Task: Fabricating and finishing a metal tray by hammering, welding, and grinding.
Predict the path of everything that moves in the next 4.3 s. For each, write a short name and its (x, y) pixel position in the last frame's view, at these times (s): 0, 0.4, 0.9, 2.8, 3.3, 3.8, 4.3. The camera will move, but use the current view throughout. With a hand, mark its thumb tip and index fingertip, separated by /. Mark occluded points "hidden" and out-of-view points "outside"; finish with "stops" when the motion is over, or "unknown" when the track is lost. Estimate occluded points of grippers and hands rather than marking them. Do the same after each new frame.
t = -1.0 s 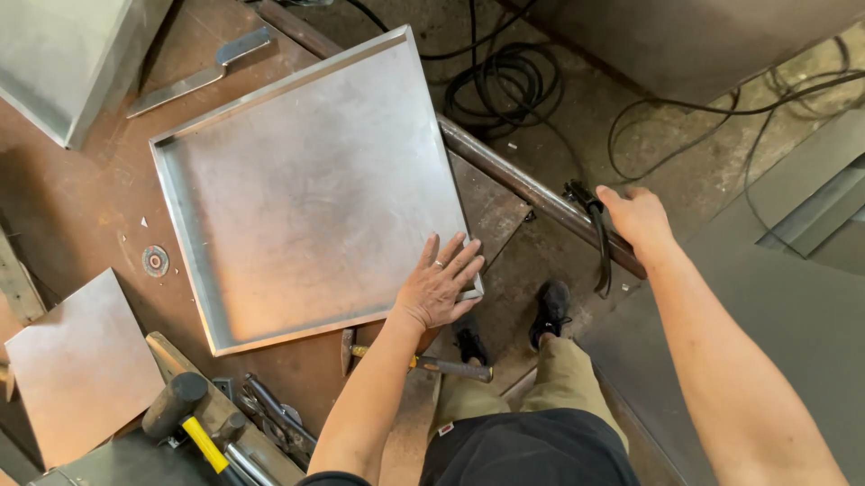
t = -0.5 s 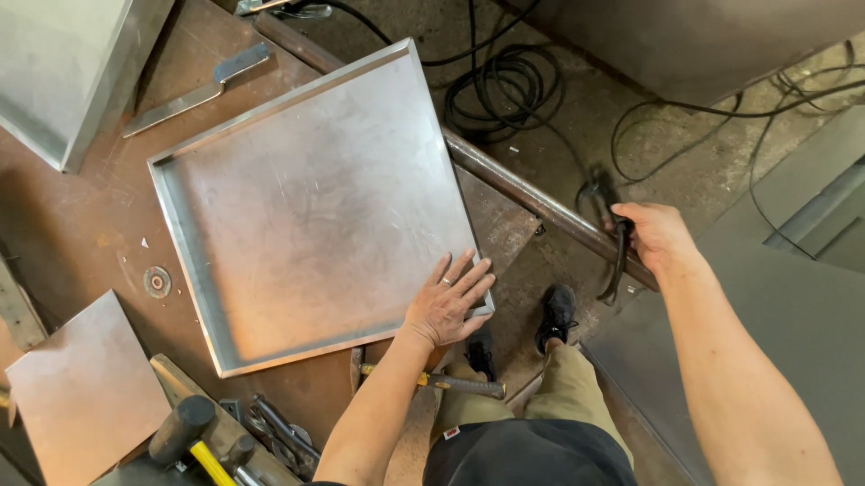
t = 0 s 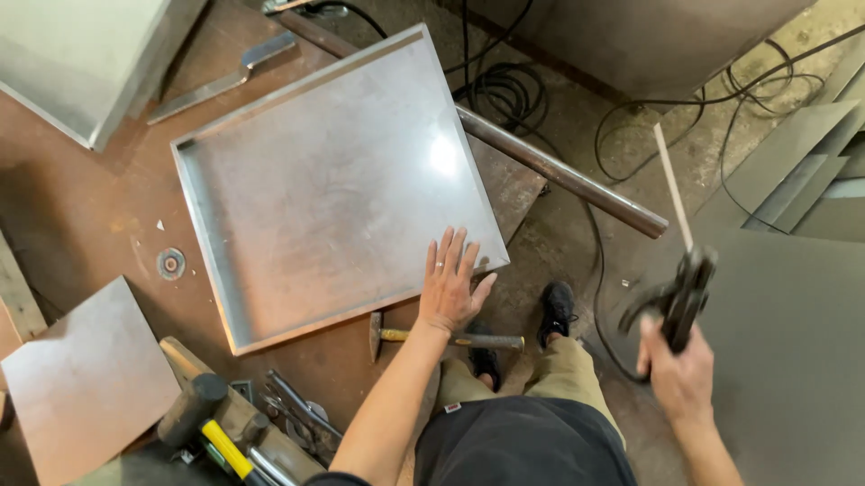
black welding electrode holder with rod: (685, 297) (608, 426) (579, 451) hidden (559, 445) (630, 378) (617, 188)
small yellow-handled hammer: (439, 337) (439, 337) (439, 337) (439, 337) (439, 337) (439, 337) (435, 360)
left hand: (489, 279)/(476, 242) (496, 263)/(501, 236) (500, 251)/(504, 230) (496, 263)/(501, 236) (495, 254)/(499, 242) (497, 251)/(501, 238) (421, 335)/(414, 314)
right hand: (646, 322)/(653, 338) (591, 444)/(601, 437) (571, 470)/(585, 447) unknown

